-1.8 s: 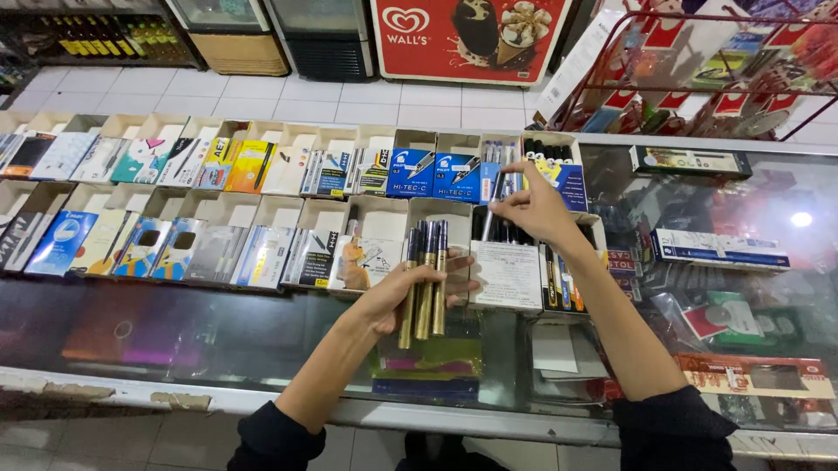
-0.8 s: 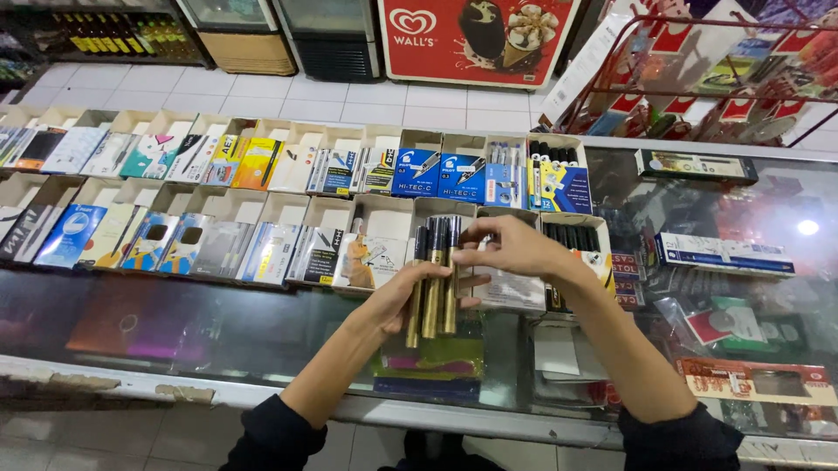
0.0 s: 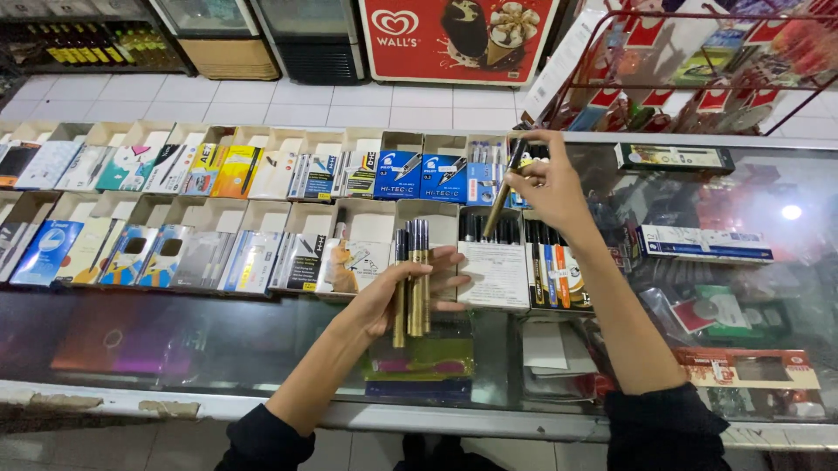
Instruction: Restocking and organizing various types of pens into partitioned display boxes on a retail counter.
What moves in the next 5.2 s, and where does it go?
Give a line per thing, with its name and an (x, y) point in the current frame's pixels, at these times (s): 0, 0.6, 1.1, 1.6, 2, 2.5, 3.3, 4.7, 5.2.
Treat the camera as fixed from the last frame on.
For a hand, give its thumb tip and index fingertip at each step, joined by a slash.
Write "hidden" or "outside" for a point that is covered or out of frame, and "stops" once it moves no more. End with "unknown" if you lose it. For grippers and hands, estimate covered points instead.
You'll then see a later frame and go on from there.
gold marker with black cap: (503, 191) (479, 224) stops
gold marker with black cap: (423, 277) (423, 276) (427, 276) (499, 183) (506, 196) (491, 220) hidden (489, 228) (489, 228)
gold marker with black cap: (415, 279) (415, 277) (415, 278) (424, 274) (425, 275) (424, 274) (435, 268) (504, 218) hidden
right hand: (507, 179)/(526, 134) (479, 233)/(484, 197) (433, 257)/(436, 246) (501, 166)/(527, 117) (504, 189)/(517, 149) (486, 230)/(492, 200) (431, 254)/(436, 243) (499, 234)/(501, 203) (449, 233)/(449, 221)

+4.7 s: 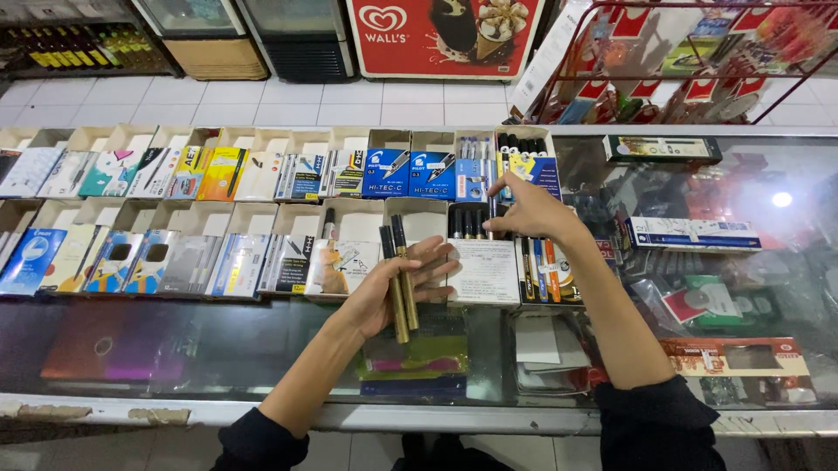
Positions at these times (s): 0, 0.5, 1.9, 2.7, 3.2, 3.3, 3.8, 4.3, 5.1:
gold marker with black cap: (406, 272) (410, 276) (505, 205) (500, 226) stops
gold marker with black cap: (394, 285) (398, 288) (399, 290) (398, 288) (401, 290) (403, 291) (456, 202) (530, 180) (508, 200)
left hand: (416, 266)/(440, 238) (424, 269)/(447, 243) (422, 280)/(443, 237) (421, 279)/(441, 235) (421, 282)/(443, 235) (426, 282)/(445, 240) (437, 279)/(442, 225) (473, 311)/(464, 224) (472, 305)/(460, 234)
right hand: (490, 229)/(491, 198) (438, 230)/(439, 218) (504, 203)/(506, 169) (499, 219)/(497, 214) (461, 215)/(457, 210) (431, 238)/(430, 233) (466, 168)/(462, 157) (536, 157)/(545, 117) (505, 188)/(508, 155)

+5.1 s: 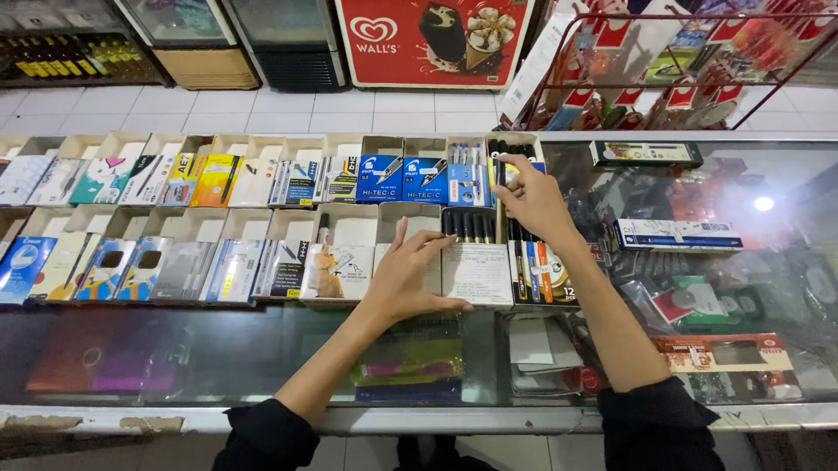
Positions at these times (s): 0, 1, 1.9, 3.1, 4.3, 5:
gold marker with black cap: (500, 204) (497, 227) (496, 227) hidden hidden hidden
left hand: (466, 308)/(454, 238) (467, 308)/(454, 239) (465, 308)/(451, 240) outside outside unknown
right hand: (496, 193)/(498, 161) (498, 228)/(500, 217) (562, 253)/(570, 253) (314, 427)/(296, 425) outside outside

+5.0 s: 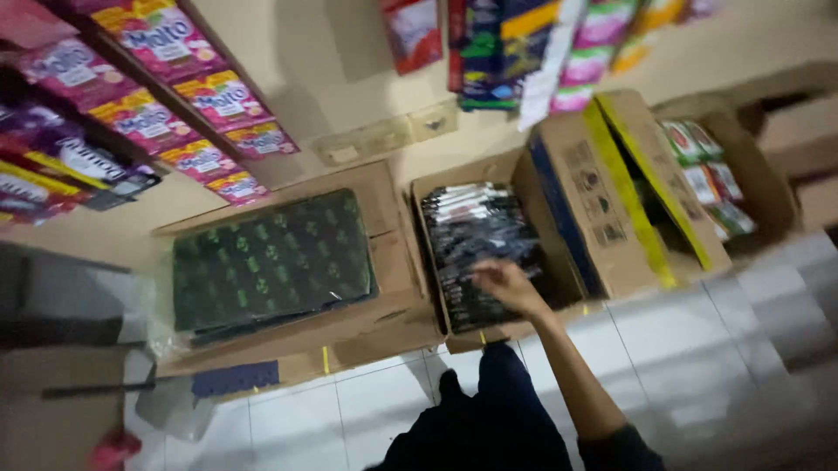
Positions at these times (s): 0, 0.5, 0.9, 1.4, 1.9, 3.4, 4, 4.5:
bunch of white pens with black caps: (461, 203) (468, 239) (467, 220) (488, 217) (516, 266) (457, 275) (464, 283) (473, 265)
small bunch of white pens: hidden hidden hidden hidden (493, 186) (488, 208) (480, 200) (502, 223)
right hand: (479, 275)/(473, 268) (469, 246)/(464, 234) (474, 241)/(467, 217) (485, 236)/(489, 230) (540, 333)/(523, 323) (503, 215)/(503, 210) (493, 204)/(488, 199) (506, 250)/(521, 251)

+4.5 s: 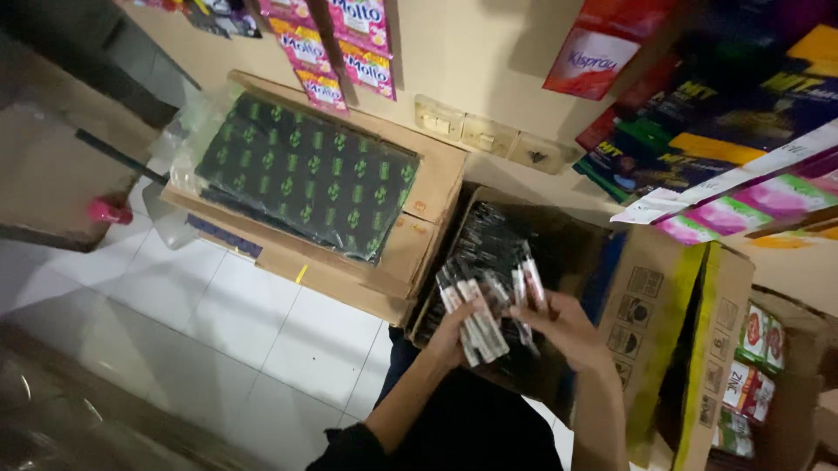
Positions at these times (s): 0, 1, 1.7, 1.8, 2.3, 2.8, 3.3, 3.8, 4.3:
bunch of white pens with black caps: (470, 315) (482, 319) (484, 310) (479, 305) (482, 317) (485, 348) (467, 369) (408, 372) (388, 368)
small bunch of white pens: (529, 288) (505, 298) (502, 309) (499, 306) hidden hidden hidden hidden hidden
left hand: (481, 302)/(486, 297) (485, 294)/(506, 284) (472, 290)/(486, 271) (469, 286)/(481, 266) (474, 310)/(493, 277) (457, 327)/(482, 306) (472, 373)/(472, 337) (404, 376)/(413, 348) (382, 366)/(391, 353)
right hand: (513, 311)/(526, 320) (514, 324)/(515, 297) (518, 371)/(523, 363) (531, 385)/(537, 377) (552, 399)/(564, 390) (520, 401)/(531, 395) (495, 429)/(514, 368) (513, 346)/(503, 325) (448, 330)/(452, 287)

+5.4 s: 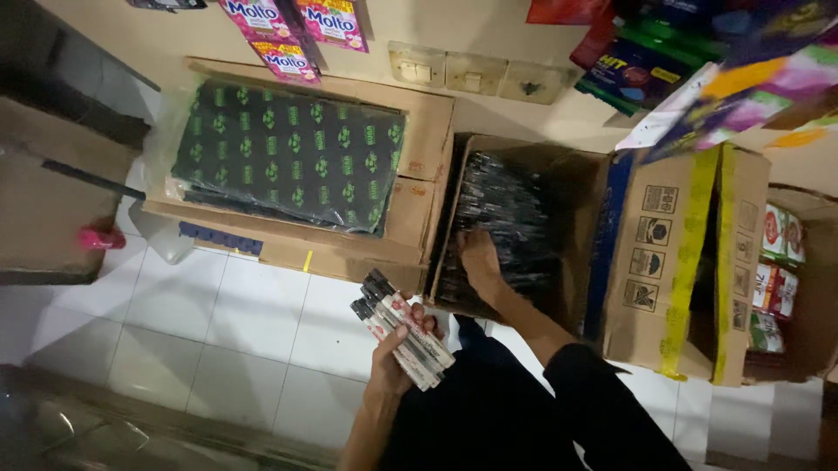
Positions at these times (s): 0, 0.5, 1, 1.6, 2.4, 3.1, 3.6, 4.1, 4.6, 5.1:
bunch of white pens with black caps: (403, 331) (404, 333) (407, 331) (463, 317) (484, 302) (493, 283) (494, 288) (507, 296) (514, 300) (517, 309)
bunch of clear blue pens: hidden (529, 219) (496, 285) (540, 241) (540, 280) (564, 280) (517, 268) (518, 277) (526, 284) (528, 285)
left hand: (404, 332)/(404, 295) (406, 335)/(413, 300) (409, 334)/(414, 305) (508, 332)/(481, 296) (501, 287)/(505, 292) (519, 278)/(495, 256) (498, 260)/(503, 254) (510, 255)/(513, 256) (517, 264)/(528, 269) (515, 269)/(532, 270)
right hand: (466, 248)/(466, 234) (519, 229)/(530, 202) (486, 292)/(491, 287) (519, 250)/(523, 235) (517, 294)/(518, 280) (542, 281)/(546, 261) (512, 290)/(524, 259) (528, 279)/(535, 268) (541, 271)/(540, 262) (563, 259)/(567, 263)

